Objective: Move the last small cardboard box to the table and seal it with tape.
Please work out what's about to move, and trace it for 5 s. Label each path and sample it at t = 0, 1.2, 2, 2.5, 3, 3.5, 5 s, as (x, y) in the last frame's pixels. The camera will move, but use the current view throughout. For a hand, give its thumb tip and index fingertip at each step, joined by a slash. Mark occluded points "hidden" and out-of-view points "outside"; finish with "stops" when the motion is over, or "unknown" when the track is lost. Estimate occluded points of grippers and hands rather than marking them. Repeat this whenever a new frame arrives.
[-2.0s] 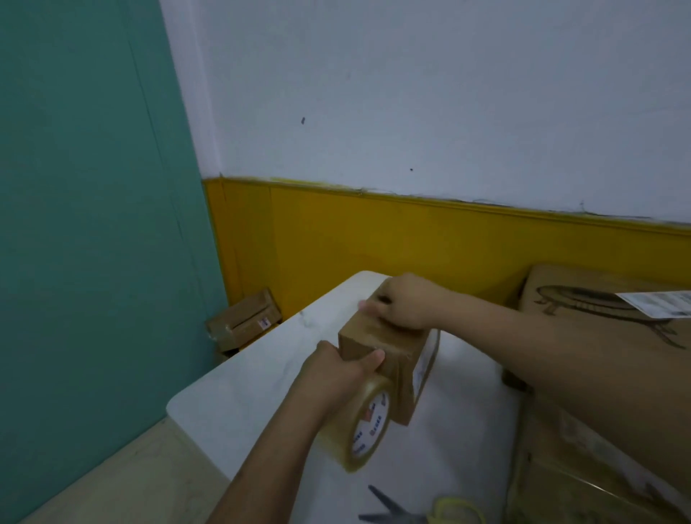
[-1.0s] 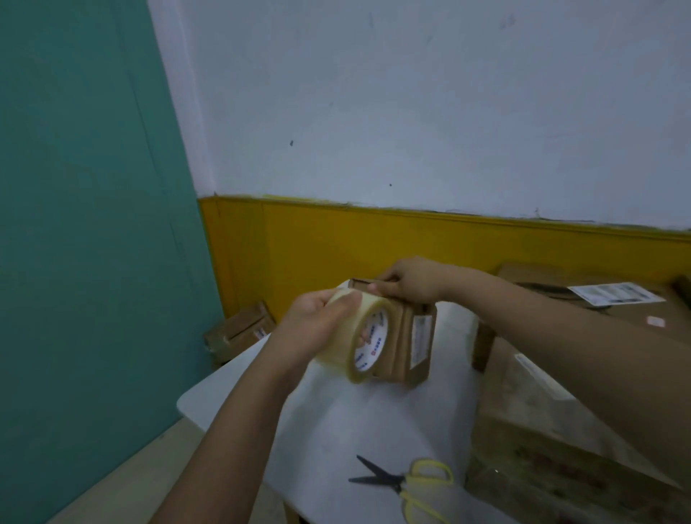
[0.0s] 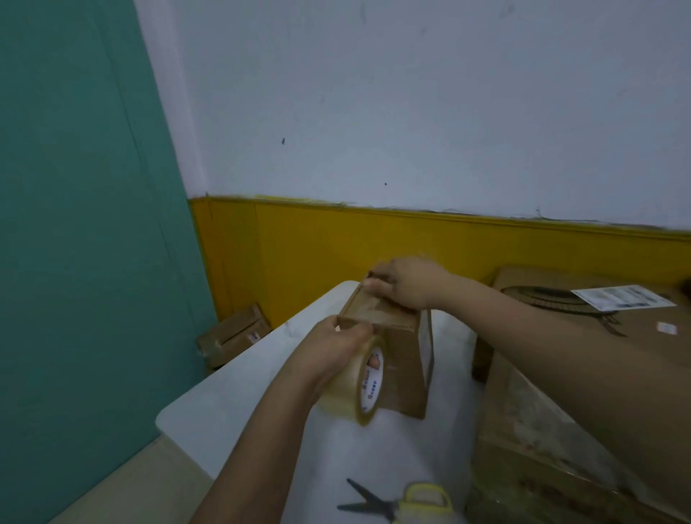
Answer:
small cardboard box with white labels: (395, 348) (399, 334) (403, 314) (406, 316) (394, 356) (379, 360) (379, 360)
roll of clear packing tape: (356, 381) (393, 408) (377, 424) (393, 393) (349, 413) (346, 429) (344, 429)
yellow-handled scissors: (397, 507) (397, 507) (397, 507) (397, 507) (397, 507) (393, 503) (394, 374)
left hand: (369, 317)/(361, 322) (410, 341)/(361, 352) (406, 357)/(394, 379) (410, 342)/(409, 363) (370, 352)/(360, 381) (355, 380)/(365, 397) (364, 377)/(364, 384)
right hand: (364, 285)/(373, 272) (372, 318)/(378, 303) (389, 254)/(394, 267) (383, 308)/(389, 269) (375, 332)/(375, 309) (415, 503)/(427, 515) (385, 384)/(406, 401)

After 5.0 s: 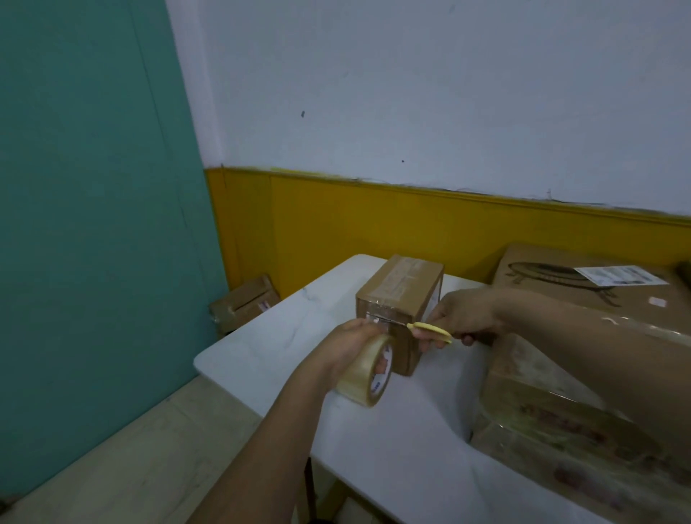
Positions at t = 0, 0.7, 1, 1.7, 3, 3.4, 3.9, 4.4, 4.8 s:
small cardboard box with white labels: (402, 307) (402, 307) (402, 307) (402, 307) (384, 292) (381, 301) (394, 264) (376, 265) (416, 300)
roll of clear packing tape: (367, 370) (327, 386) (324, 382) (347, 356) (447, 385) (397, 399) (389, 356) (391, 354) (358, 296)
yellow-handled scissors: (412, 326) (391, 403) stops
left hand: (387, 327)/(385, 334) (336, 346)/(346, 344) (337, 342)/(348, 338) (379, 327)/(373, 292) (383, 263)/(379, 281) (360, 278)/(375, 301) (365, 242)/(381, 264) (372, 236)/(384, 271) (343, 225)/(375, 279)
right hand: (407, 331)/(422, 348) (405, 402)/(406, 399) (398, 302)/(391, 278) (381, 315)/(378, 317) (452, 280)/(447, 289) (395, 291)/(393, 295) (383, 248)/(383, 253) (374, 279)/(359, 246) (382, 230)/(397, 246)

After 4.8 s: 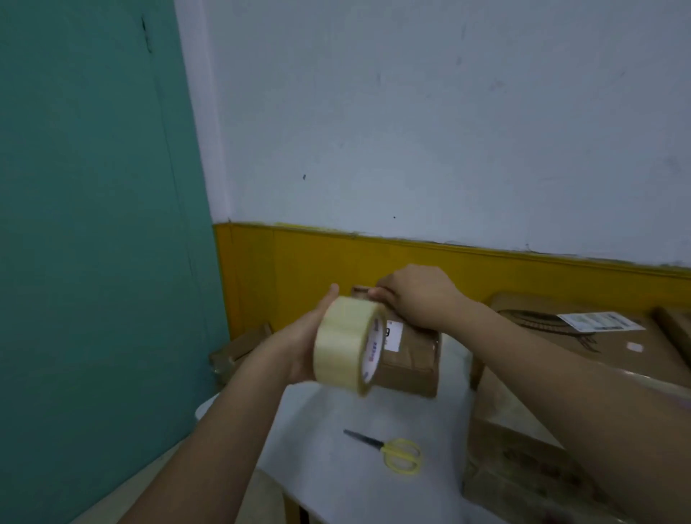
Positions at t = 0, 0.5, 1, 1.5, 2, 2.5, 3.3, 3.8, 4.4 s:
small cardboard box with white labels: (405, 348) (397, 373) (398, 372) (403, 357) (390, 390) (384, 378) (393, 376) (406, 324) (409, 316)
roll of clear packing tape: (350, 345) (361, 330) (361, 393) (374, 333) (363, 352) (341, 418) (338, 410) (373, 293) (382, 352)
left hand: (336, 282)/(365, 329) (371, 283)/(365, 312) (367, 347)/(362, 366) (370, 308)/(369, 327) (366, 303)/(351, 323) (360, 362)/(338, 378) (345, 352)/(334, 374) (389, 254)/(369, 270) (386, 304)/(371, 332)
right hand: (370, 285)/(385, 298) (394, 297)/(406, 316) (371, 314)/(370, 312) (397, 300)/(395, 304) (393, 324)/(414, 340) (394, 326)/(409, 338) (363, 369)/(367, 345) (395, 277)/(405, 293) (386, 294)/(382, 274)

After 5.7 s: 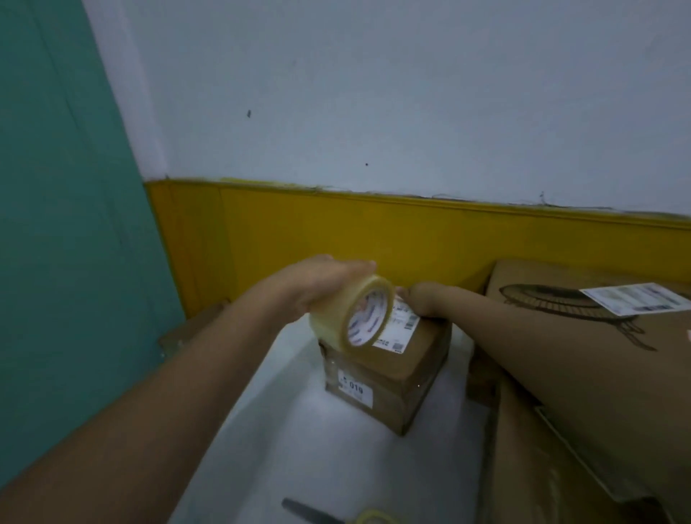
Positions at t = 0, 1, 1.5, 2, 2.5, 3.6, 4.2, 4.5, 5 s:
small cardboard box with white labels: (389, 362) (363, 366) stops
roll of clear packing tape: (352, 313) (327, 428) (321, 440) (323, 438) (322, 446) (312, 463) (259, 518) outside outside
yellow-handled scissors: (345, 519) (345, 519) (351, 522) outside (416, 381) (376, 388) outside stops
left hand: (379, 262)/(364, 290) (324, 371)/(330, 391) (331, 383)/(344, 409) (333, 389)/(346, 415) (330, 389)/(340, 407) (309, 390)/(322, 400) (240, 446)/(261, 437) (204, 457)/(230, 455) outside
right hand: (407, 295)/(403, 287) (348, 357)/(345, 327) outside/(360, 493) outside/(378, 501) (379, 391)/(447, 426) (370, 400)/(389, 418) (375, 519)/(382, 484) (194, 464)/(253, 462) outside

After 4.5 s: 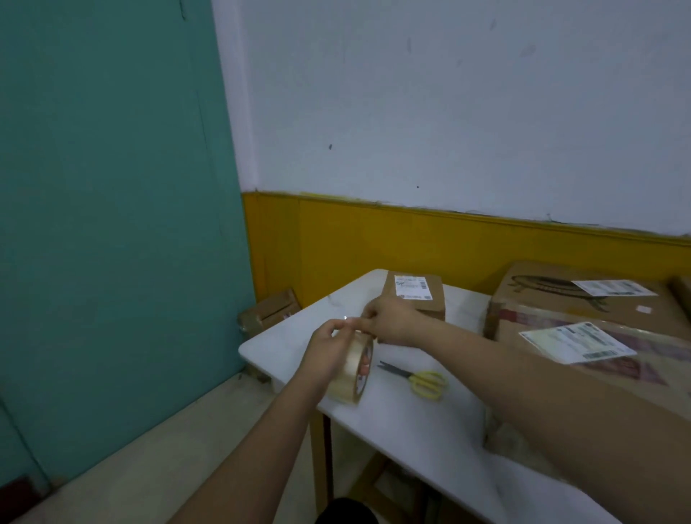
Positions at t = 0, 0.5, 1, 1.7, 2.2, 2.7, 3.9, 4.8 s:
small cardboard box with white labels: (415, 297) (415, 297) (415, 297) (415, 297) (413, 306) (409, 304) (516, 268) (462, 265)
roll of clear packing tape: (351, 365) (308, 441) (331, 455) (331, 455) (331, 455) (331, 455) hidden hidden
left hand: (350, 314)/(356, 322) (331, 376)/(296, 365) (338, 383)/(318, 360) (393, 303)/(399, 287) (398, 306)/(401, 285) (401, 293)/(381, 272) (496, 273)/(481, 249) (445, 259)/(439, 258)
right hand: (344, 318)/(364, 329) (330, 365)/(347, 373) (341, 381)/(360, 362) (409, 286)/(410, 283) (414, 315)/(411, 294) (416, 302)/(414, 293) (539, 260)/(564, 234) (473, 276)/(467, 252)

